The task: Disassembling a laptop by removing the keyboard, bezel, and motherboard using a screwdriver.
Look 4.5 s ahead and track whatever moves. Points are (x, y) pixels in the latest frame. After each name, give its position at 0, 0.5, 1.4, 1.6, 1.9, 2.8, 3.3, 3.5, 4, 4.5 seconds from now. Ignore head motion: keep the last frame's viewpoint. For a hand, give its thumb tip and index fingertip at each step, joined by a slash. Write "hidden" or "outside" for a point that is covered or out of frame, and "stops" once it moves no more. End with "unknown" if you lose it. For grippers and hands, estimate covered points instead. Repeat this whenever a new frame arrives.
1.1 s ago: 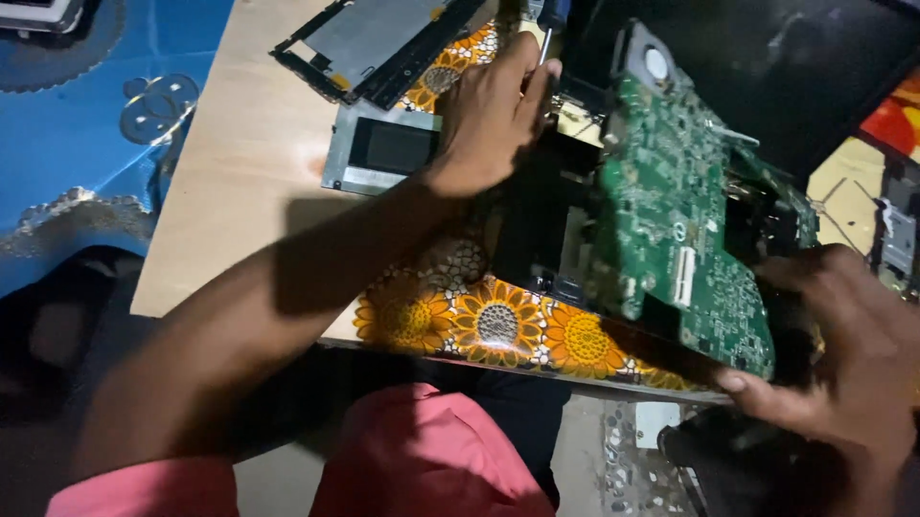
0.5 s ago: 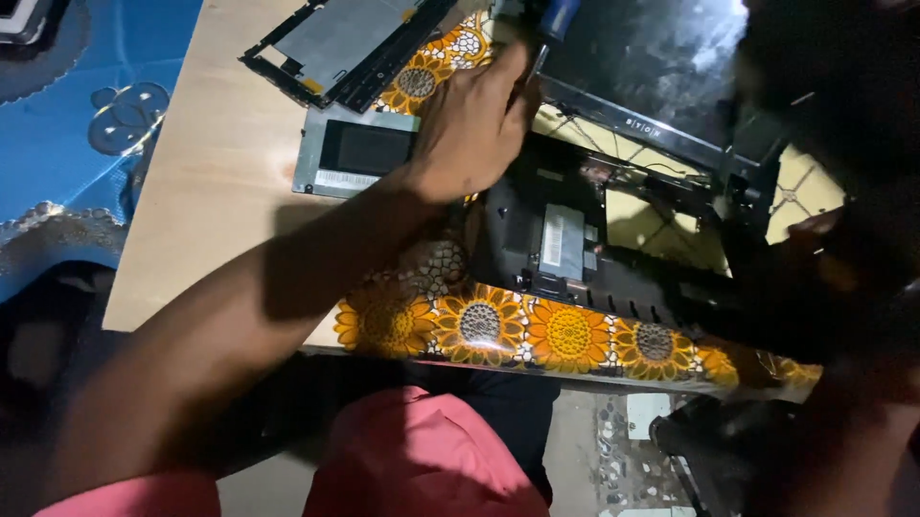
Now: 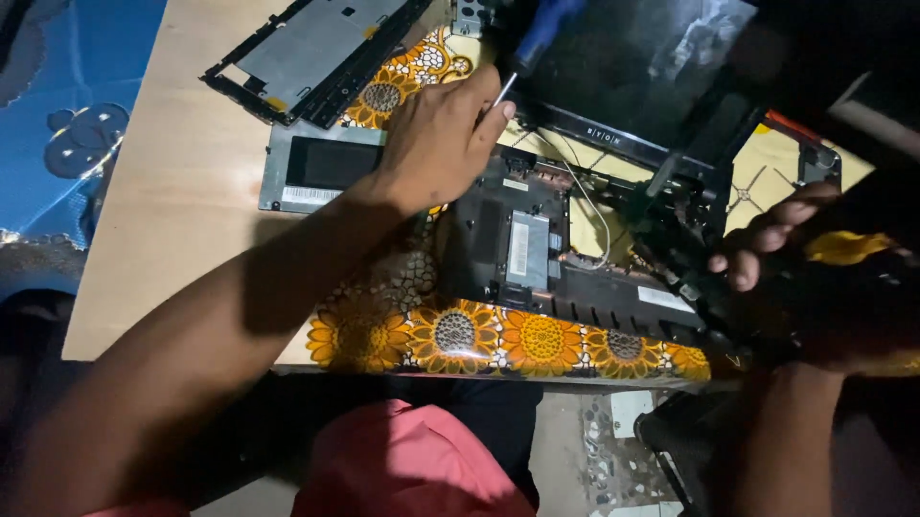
green laptop motherboard: (834, 187) (798, 168) outside (779, 159) (652, 206) (550, 285) (552, 273) stops
black laptop chassis with screen: (604, 172) (593, 172) (592, 76) (581, 41) (580, 40) (592, 52) (589, 55) (593, 55) (578, 31) (573, 45)
blue-handled screwdriver: (530, 50) outside outside outside outside outside outside outside outside outside
left hand: (503, 108)/(486, 109) (484, 37)/(482, 46) outside outside outside outside outside outside outside outside
right hand: (877, 238)/(824, 205) (805, 348)/(714, 248) (871, 344)/(816, 261) (774, 302)/(775, 223) (664, 305)/(689, 231) (588, 382)/(579, 297) (583, 363)/(579, 278) (584, 352)/(576, 267) stops

